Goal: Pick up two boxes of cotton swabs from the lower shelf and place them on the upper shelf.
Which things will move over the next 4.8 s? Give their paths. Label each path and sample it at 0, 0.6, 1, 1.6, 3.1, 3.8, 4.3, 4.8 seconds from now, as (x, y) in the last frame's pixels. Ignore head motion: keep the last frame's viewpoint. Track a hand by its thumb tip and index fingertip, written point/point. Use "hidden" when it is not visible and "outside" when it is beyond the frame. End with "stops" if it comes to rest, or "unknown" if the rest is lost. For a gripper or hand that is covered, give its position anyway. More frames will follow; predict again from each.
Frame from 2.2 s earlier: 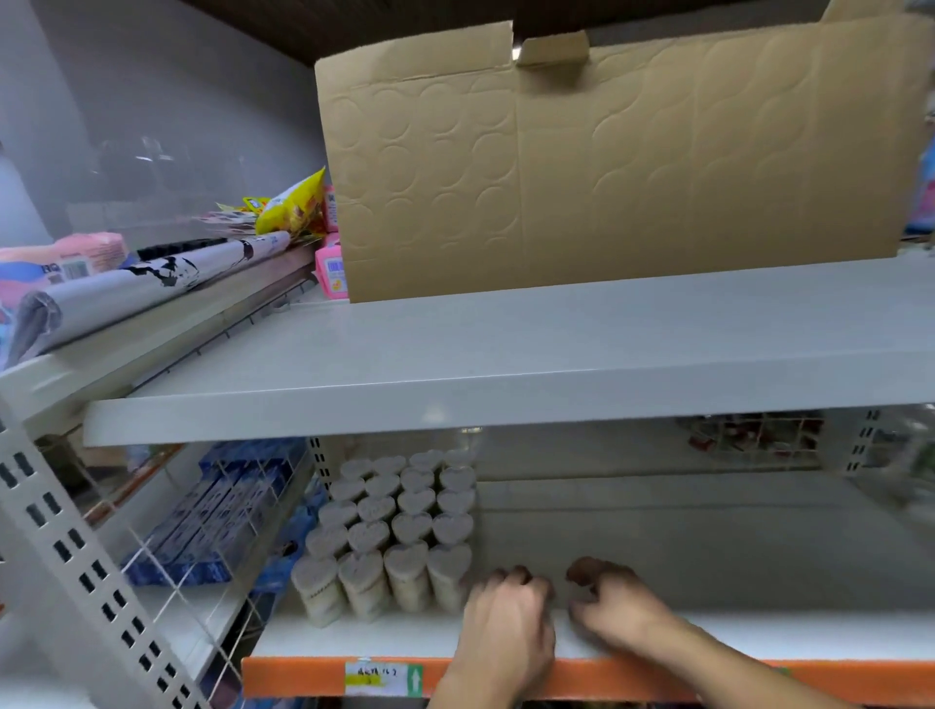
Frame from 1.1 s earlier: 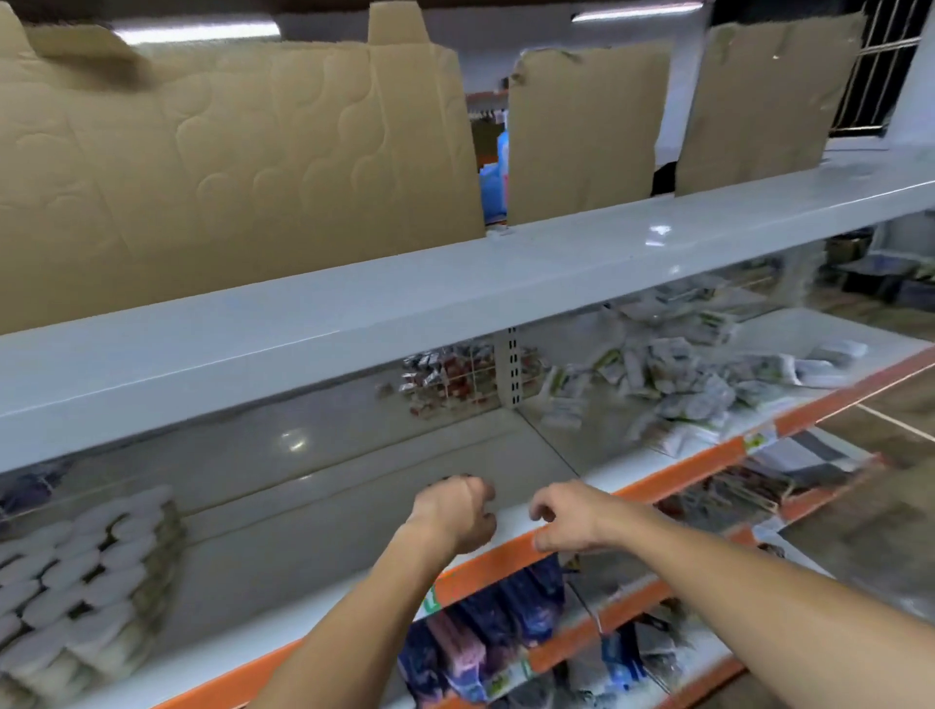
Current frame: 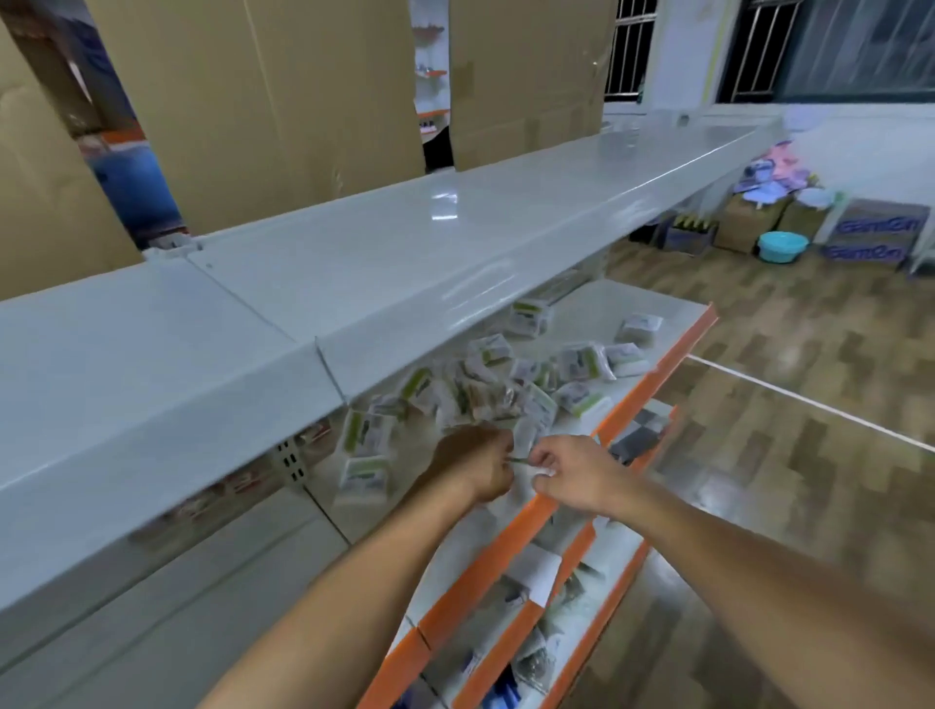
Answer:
green-labelled cotton swab pack: hidden hidden hidden (533, 364) (537, 362) (543, 367) (508, 364) (457, 428)
green-labelled cotton swab pack: (579, 398) (579, 398) (579, 398) (583, 396) (574, 376) (578, 368) (545, 349) (488, 394)
left hand: (507, 461)/(508, 447) (563, 388)/(561, 378) (565, 367)/(557, 348) (582, 366)/(552, 365) (543, 371)/(523, 371) (561, 372)/(540, 376) (517, 374)/(504, 369) (471, 441)/(456, 436)
right hand: (537, 477)/(529, 461) (596, 394)/(591, 386) (586, 399)/(601, 396) (587, 394)/(575, 396) (588, 379)/(571, 359) (578, 363)/(565, 351) (553, 346)/(545, 344) (501, 394)/(493, 393)

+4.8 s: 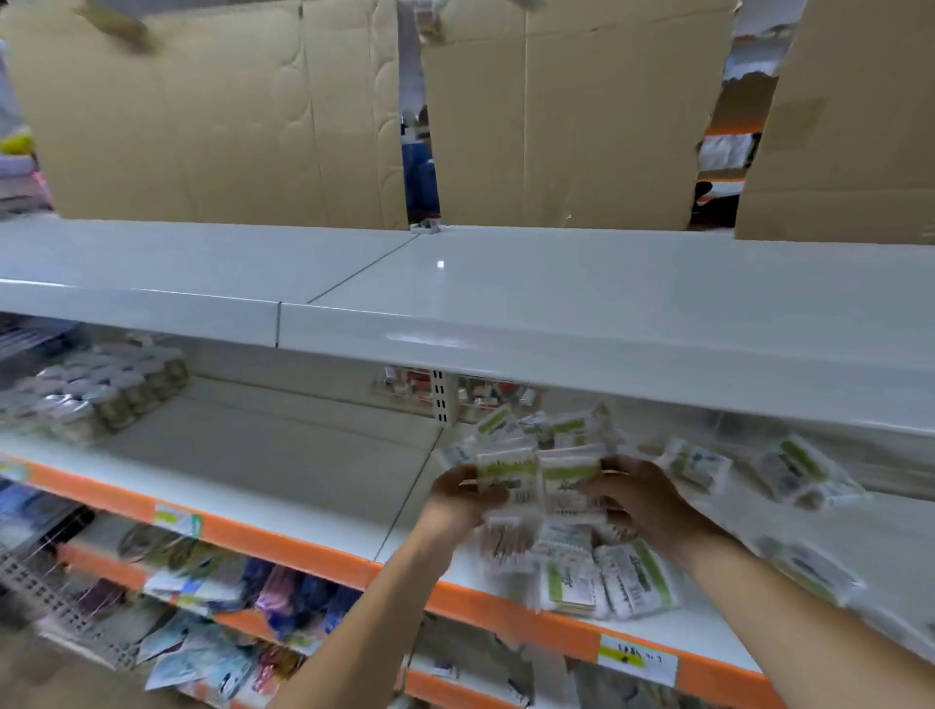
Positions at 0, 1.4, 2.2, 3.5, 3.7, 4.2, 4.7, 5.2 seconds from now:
green-labelled cotton swab pack: (507, 477) (139, 510) (87, 443) (201, 374) (212, 367) hidden hidden hidden
green-labelled cotton swab pack: (571, 481) (215, 495) (169, 429) (220, 395) (224, 389) (215, 380) stops
left hand: (507, 498)/(499, 481) (138, 533)/(129, 522) (87, 457)/(78, 452) (199, 385)/(197, 370) (212, 381)/(209, 365) (178, 400)/(189, 378) (180, 417)/(198, 406) (212, 426)/(228, 416)
right hand: (579, 492)/(579, 485) (218, 500)/(225, 487) (173, 428)/(172, 420) (211, 400)/(228, 389) (219, 395)/(232, 385) (209, 385)/(230, 373) (217, 385)/(238, 380) (240, 444)/(269, 425)

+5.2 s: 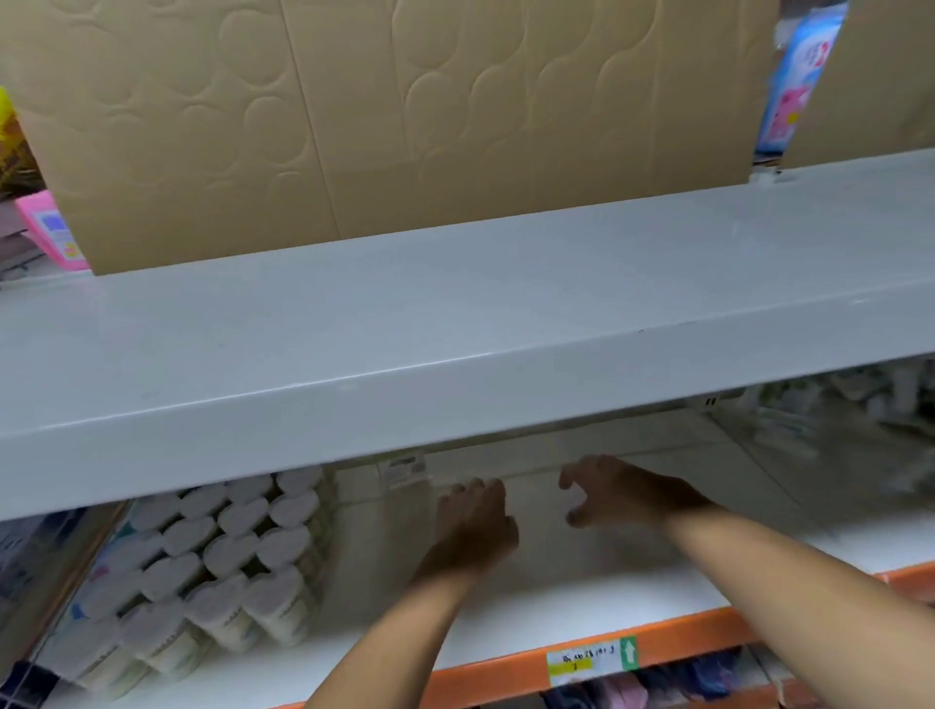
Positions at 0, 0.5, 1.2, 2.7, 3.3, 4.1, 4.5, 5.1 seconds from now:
green-labelled cotton swab pack: hidden hidden hidden outside outside outside (934, 458) (814, 532)
green-labelled cotton swab pack: hidden hidden hidden outside outside outside outside (893, 499)
left hand: (508, 512)/(501, 492) (649, 511)/(633, 495) outside outside outside outside outside/(914, 466) (835, 550)/(802, 542)
right hand: (568, 517)/(561, 481) (736, 535)/(720, 496) outside outside outside outside outside (909, 509)/(906, 486)

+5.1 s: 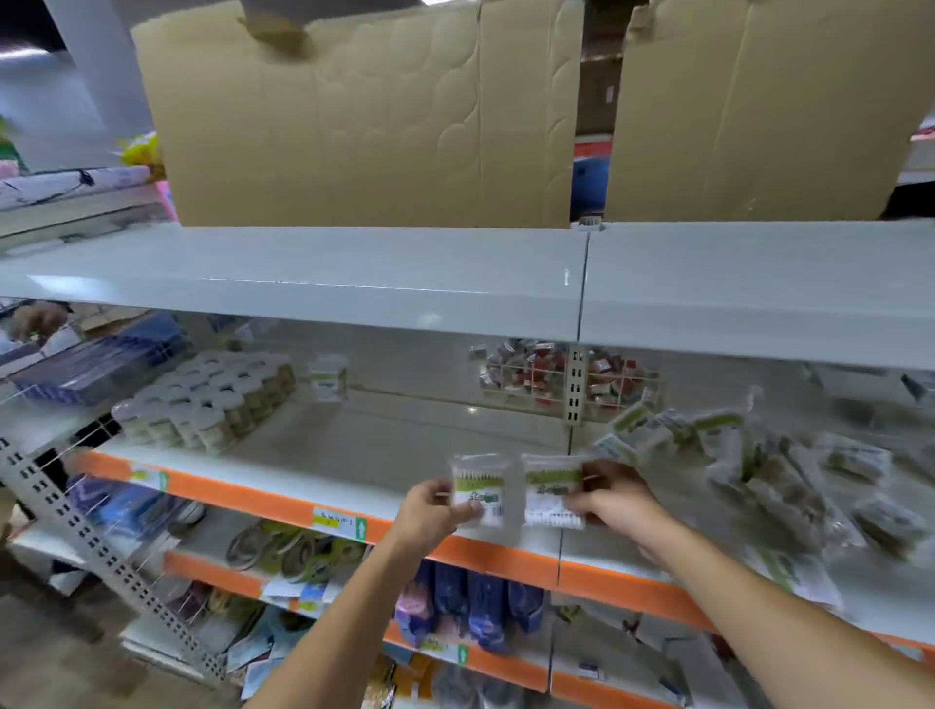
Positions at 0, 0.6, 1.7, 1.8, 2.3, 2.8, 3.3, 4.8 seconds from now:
green-labelled cotton swab pack: (479, 490) (346, 484) (299, 417) (301, 410) (310, 387) (315, 380) hidden hidden
green-labelled cotton swab pack: (552, 491) (430, 482) (369, 437) (367, 435) (355, 427) (345, 414) (334, 405) (329, 395)
left hand: (483, 505)/(469, 494) (349, 504)/(339, 498) (293, 426)/(286, 418) (293, 416)/(287, 408) (308, 396)/(303, 387) (299, 391)/(295, 390) (278, 426)/(282, 402) (429, 476)/(442, 469)
right hand: (562, 504)/(567, 486) (423, 493)/(426, 472) (346, 438)/(351, 422) (342, 437)/(348, 422) (328, 428)/(334, 413) (322, 418)/(327, 401) (312, 405)/(320, 393) (446, 501)/(467, 481)

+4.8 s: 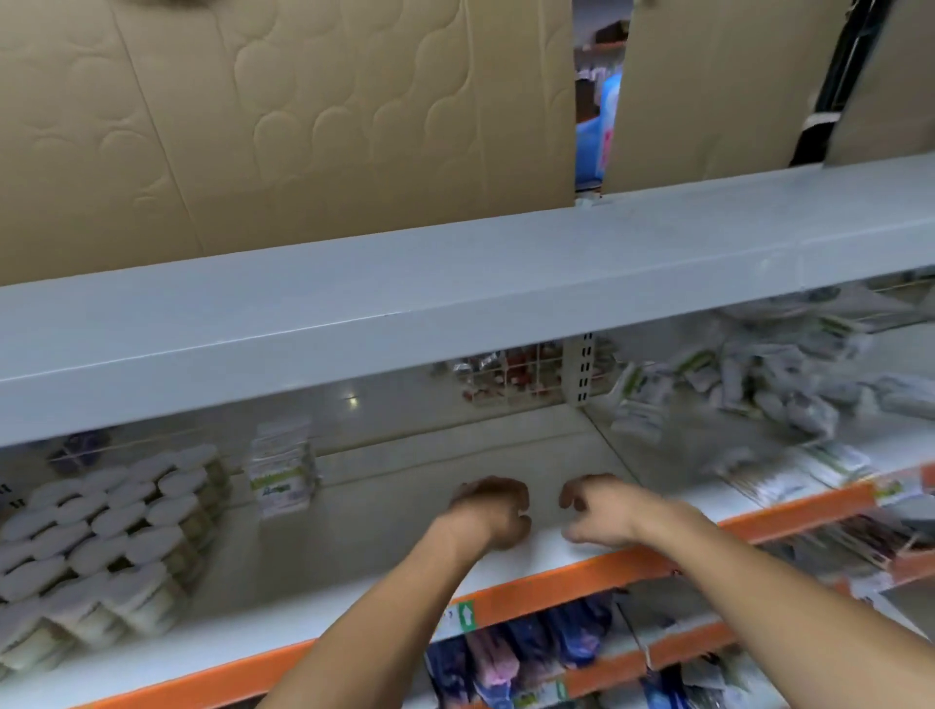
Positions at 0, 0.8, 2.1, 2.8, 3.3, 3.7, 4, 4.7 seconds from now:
green-labelled cotton swab pack: hidden (850, 396) (850, 396) (860, 397) (875, 387) (870, 404) (876, 410) (819, 409)
green-labelled cotton swab pack: hidden (912, 392) (912, 392) (920, 399) (917, 391) (913, 376) (904, 396) (881, 379)
left hand: (528, 511)/(526, 498) (823, 520)/(801, 505) (850, 385)/(851, 379) (839, 376)/(839, 367) (888, 383)/(847, 383) (888, 407)/(855, 400) (897, 414)/(856, 411) (830, 418)/(805, 415)
right hand: (564, 528)/(558, 499) (849, 549)/(851, 535) outside/(930, 396) outside/(875, 371) (918, 385)/(870, 368) (909, 372)/(932, 375) (906, 389)/(921, 402) (882, 377)/(885, 380)

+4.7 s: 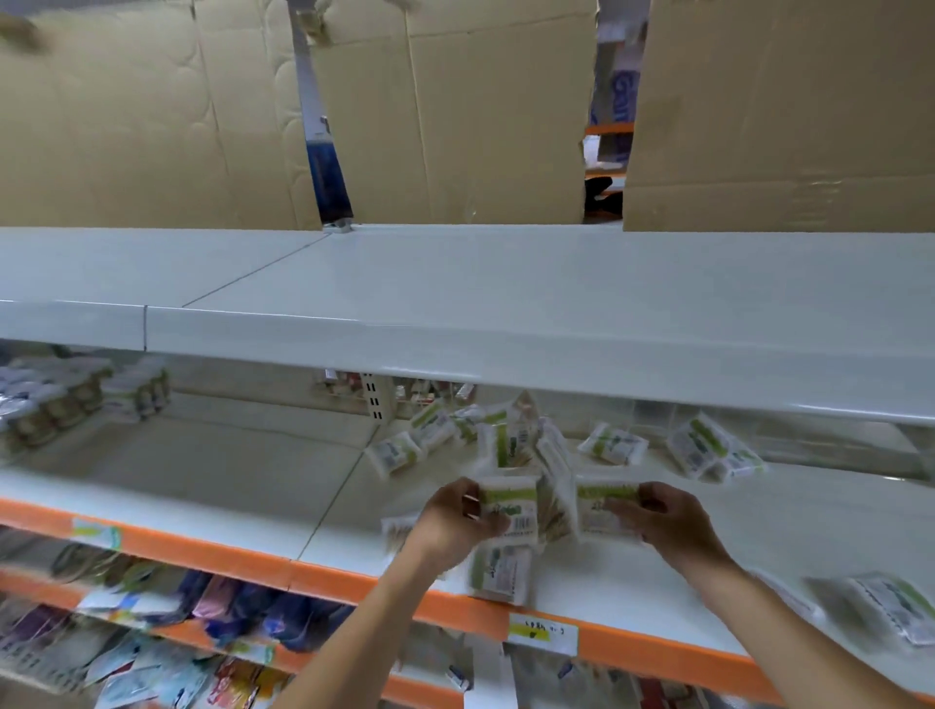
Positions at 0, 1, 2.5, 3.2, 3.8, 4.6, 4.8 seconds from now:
green-labelled cotton swab pack: (507, 509) (216, 530) (29, 459) (83, 420) (87, 405) hidden hidden
green-labelled cotton swab pack: (606, 506) (300, 511) (99, 434) (68, 428) (75, 430) (67, 413) (67, 414)
left hand: (505, 523)/(488, 508) (211, 550)/(202, 536) (27, 466)/(16, 458) (74, 422)/(74, 417) (80, 417)/(79, 399) (40, 456)/(59, 431) (49, 455)/(70, 438)
right hand: (608, 504)/(616, 510) (310, 508)/(328, 523) (115, 435)/(125, 435) (93, 435)/(98, 436) (99, 443)/(114, 435) (90, 425)/(107, 422) (87, 425)/(113, 420)

